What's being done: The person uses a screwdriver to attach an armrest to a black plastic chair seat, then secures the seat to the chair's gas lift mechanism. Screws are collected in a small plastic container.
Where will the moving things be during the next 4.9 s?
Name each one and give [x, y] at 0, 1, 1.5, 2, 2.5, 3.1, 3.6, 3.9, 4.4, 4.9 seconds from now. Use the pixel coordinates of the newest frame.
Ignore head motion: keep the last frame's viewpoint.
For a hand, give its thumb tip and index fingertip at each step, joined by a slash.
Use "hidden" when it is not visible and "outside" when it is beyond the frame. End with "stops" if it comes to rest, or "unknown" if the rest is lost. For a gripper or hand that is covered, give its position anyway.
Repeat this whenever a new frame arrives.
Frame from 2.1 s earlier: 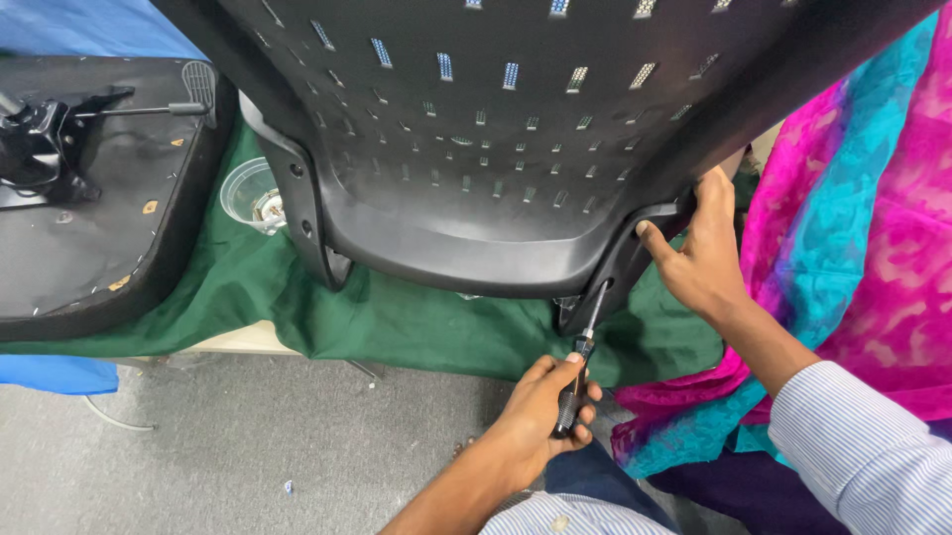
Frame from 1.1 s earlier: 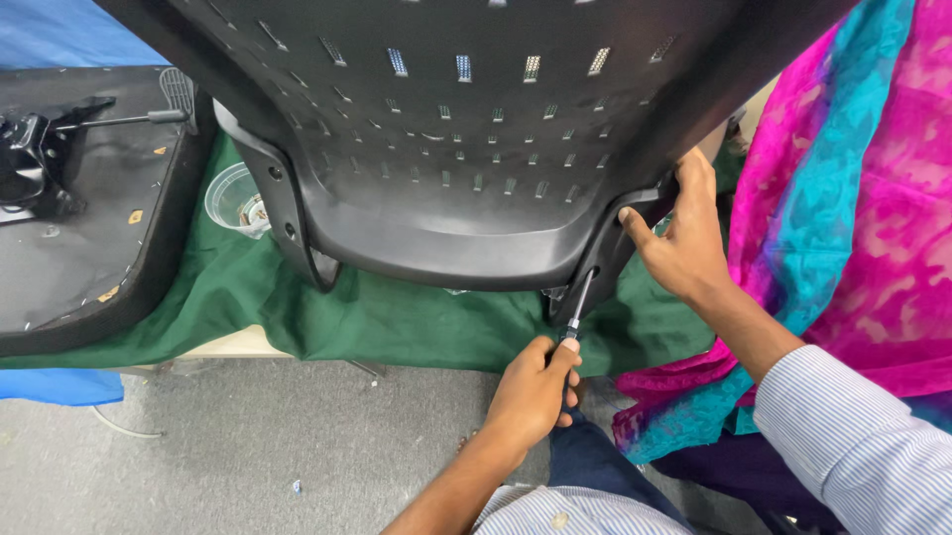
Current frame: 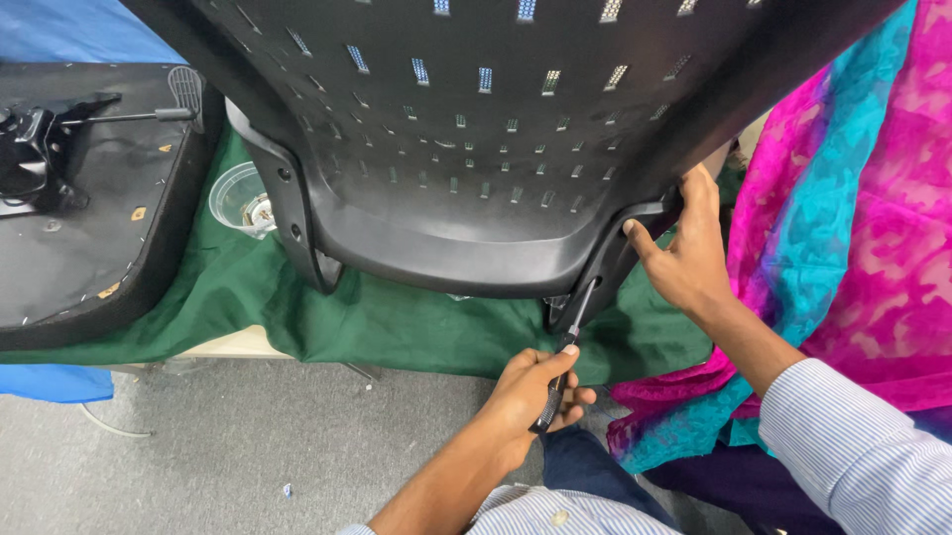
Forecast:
left hand: [571, 345]/[562, 368] [589, 353]/[579, 371] [567, 343]/[593, 369] [587, 357]/[566, 366] [577, 337]/[595, 358] [581, 339]/[596, 370] [585, 354]/[589, 381] [594, 349]/[606, 380] [582, 344]/[592, 371] [566, 336]/[599, 363]

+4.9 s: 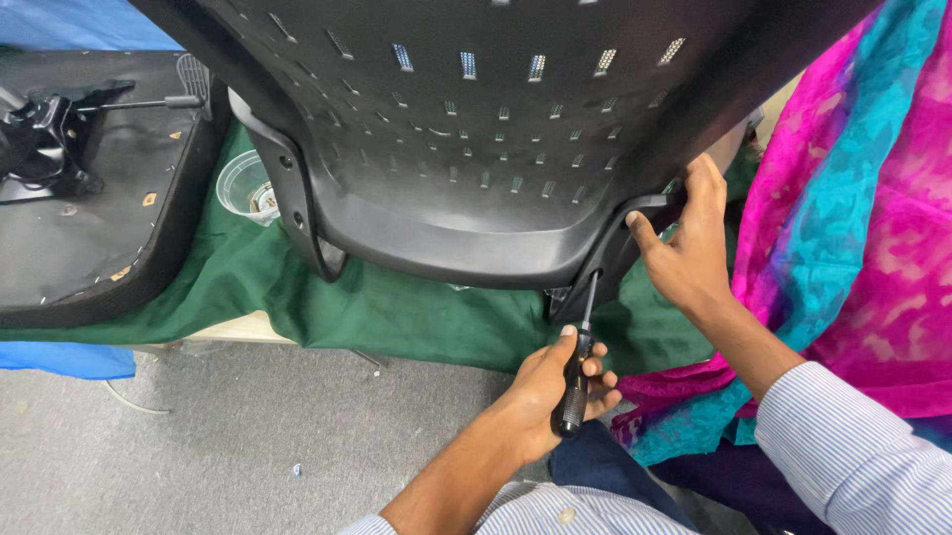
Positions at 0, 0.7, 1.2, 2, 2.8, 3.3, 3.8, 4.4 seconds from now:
left hand: [565, 330]/[598, 356] [587, 333]/[591, 360] [590, 342]/[570, 349] [581, 328]/[587, 351] [581, 327]/[595, 351] [592, 330]/[582, 346] [587, 329]/[572, 345] [578, 320]/[574, 345]
right hand: [632, 223]/[672, 156] [629, 218]/[672, 146] [632, 219]/[689, 151] [615, 254]/[650, 192] [624, 254]/[653, 192] [641, 261]/[673, 238] [617, 228]/[651, 180] [609, 232]/[639, 184]

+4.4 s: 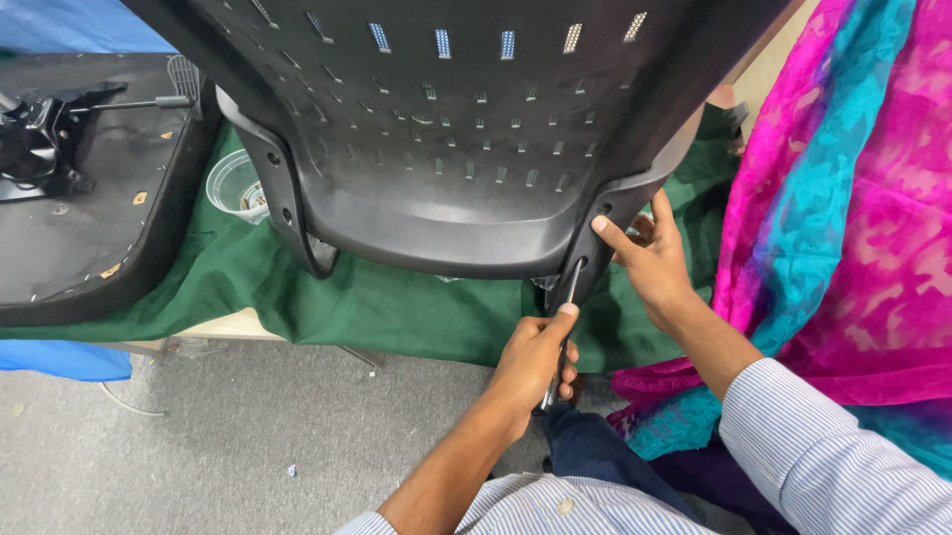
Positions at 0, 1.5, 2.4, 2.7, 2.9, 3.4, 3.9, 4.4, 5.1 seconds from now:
black-handled screwdriver: [564, 327] [533, 269] [551, 266] [554, 265] [566, 260] [561, 258] [568, 258] [565, 264] [476, 307]
black plastic armrest: [629, 195] [635, 202] [636, 217] [641, 221] [640, 222] [640, 229] stops
small metal screw: hidden hidden hidden hidden hidden [582, 282] [580, 283] [577, 290] [485, 317]
left hand: [566, 312]/[563, 338] [543, 287]/[522, 269] [565, 279]/[571, 284] [570, 301]/[576, 268] [576, 299]/[581, 275] [582, 295]/[575, 257] [578, 303]/[581, 272] [571, 299]/[574, 268] [484, 301]/[503, 290]
right hand: [596, 226]/[626, 179] [610, 243]/[625, 215] [608, 257]/[620, 246] [609, 266]/[636, 254] [606, 275]/[630, 258] [585, 287]/[591, 280] [581, 292]/[591, 279] [582, 297]/[589, 292] [488, 328]/[492, 320]

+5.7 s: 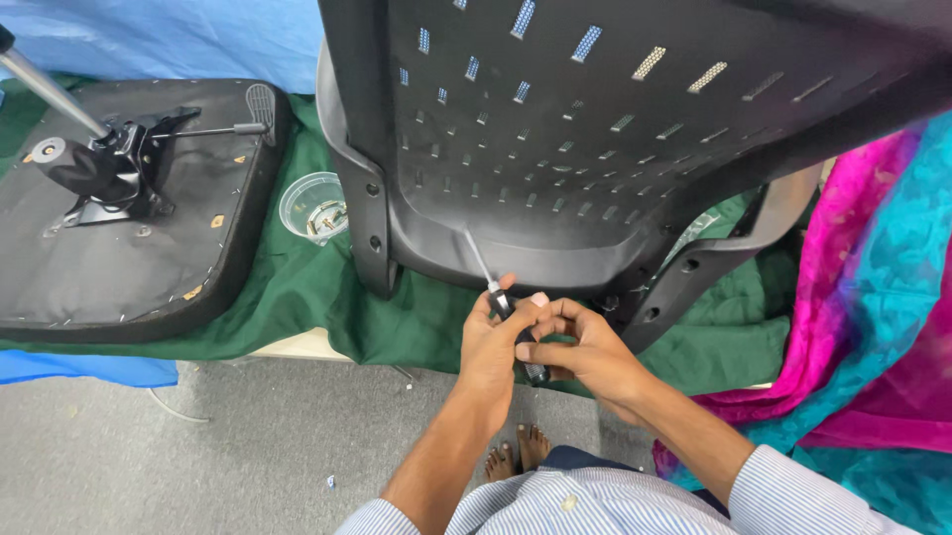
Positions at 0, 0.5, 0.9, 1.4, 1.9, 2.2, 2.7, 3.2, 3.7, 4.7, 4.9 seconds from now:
black-handled screwdriver: [501, 303] [526, 320] [511, 293] [466, 277] [534, 285] [529, 281] [488, 277] [497, 278] [495, 278] [498, 281] [502, 281]
black plastic armrest: [720, 254] [720, 254] [720, 254] [720, 254] [720, 254] [720, 254] [717, 255] [743, 226] [780, 232] [866, 244] [828, 272]
left hand: [541, 298]/[516, 277] [405, 259]/[391, 245] [311, 228]/[295, 230] [382, 206]/[360, 169] [465, 257]/[459, 247] [530, 265]/[552, 281] [507, 254]/[497, 258] [525, 263]/[492, 259] [526, 260]/[490, 259] [486, 262]/[507, 255] [493, 263]/[512, 255]
right hand: [522, 350]/[530, 326] [568, 323]/[535, 341] [545, 301]/[524, 322] [480, 290]/[473, 310] [522, 305]/[530, 321] [551, 313]/[549, 293] [673, 258]/[735, 253] [711, 224]/[755, 196] [753, 225]/[800, 195] [834, 234]/[934, 216] [778, 215]/[837, 193]

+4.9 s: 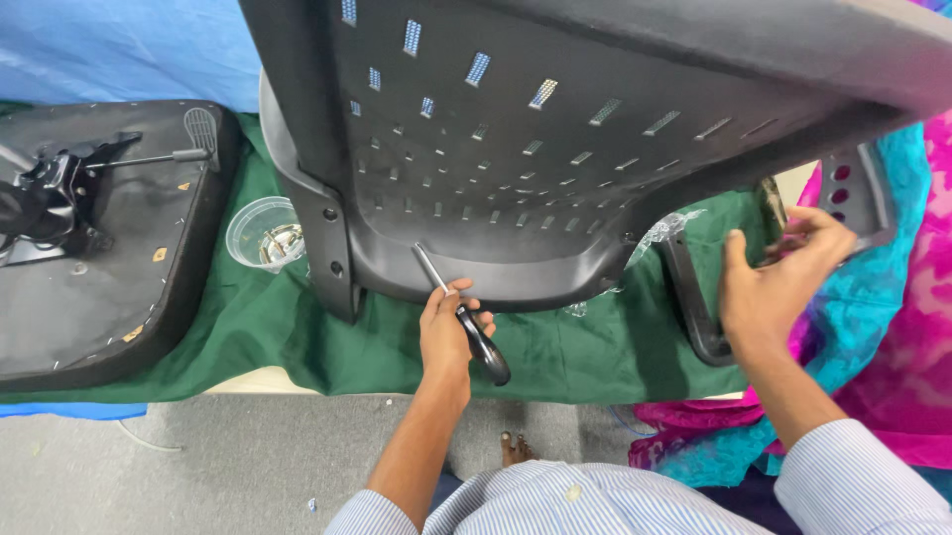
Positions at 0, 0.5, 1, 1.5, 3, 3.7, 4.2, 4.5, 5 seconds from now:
black-handled screwdriver: [461, 312] [479, 310] [444, 314] [388, 294] [369, 308] [370, 302] [380, 300] [373, 300] [398, 302]
left hand: [451, 294]/[471, 284] [465, 288]/[480, 275] [346, 279]/[326, 265] [328, 200]/[322, 198] [360, 226]/[336, 202] [353, 226]/[341, 199] [355, 226]/[340, 199] [357, 226]/[341, 198] [358, 234]/[338, 207]
right hand: [734, 238]/[790, 216] [497, 314]/[477, 350] [465, 319]/[454, 351] [401, 303]/[395, 336] [372, 323]/[364, 346] [354, 337]/[376, 338] [377, 314]/[373, 334] [368, 306]/[363, 329] [386, 314]/[390, 332]

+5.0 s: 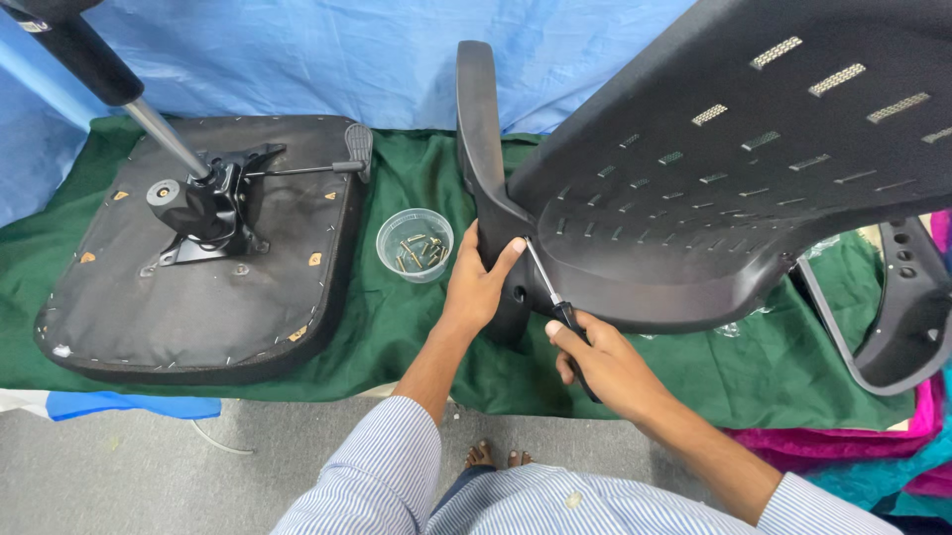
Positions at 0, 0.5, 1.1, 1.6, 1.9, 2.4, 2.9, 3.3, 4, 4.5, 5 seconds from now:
black-handled screwdriver: [564, 312] [564, 320] [552, 329] [544, 328] [545, 319] [547, 320] [553, 318] [553, 317] [564, 310] [559, 319] [563, 306]
left hand: [519, 244]/[485, 218] [519, 250]/[489, 223] [518, 253]/[491, 226] [518, 255]/[491, 224] [516, 253]/[493, 219] [520, 258]/[493, 230] [521, 260]/[493, 233] [522, 261]/[495, 236] [521, 261]/[493, 239] [524, 260]/[491, 233] [524, 260]/[510, 177]
right hand: [556, 323]/[551, 341] [562, 335]/[559, 347] [563, 341]/[551, 370] [550, 341]/[542, 367] [550, 323]/[530, 350] [544, 324]/[537, 350] [568, 314]/[532, 335] [563, 313]/[538, 328] [570, 291]/[543, 300] [559, 298]/[533, 312] [573, 295]/[542, 301]

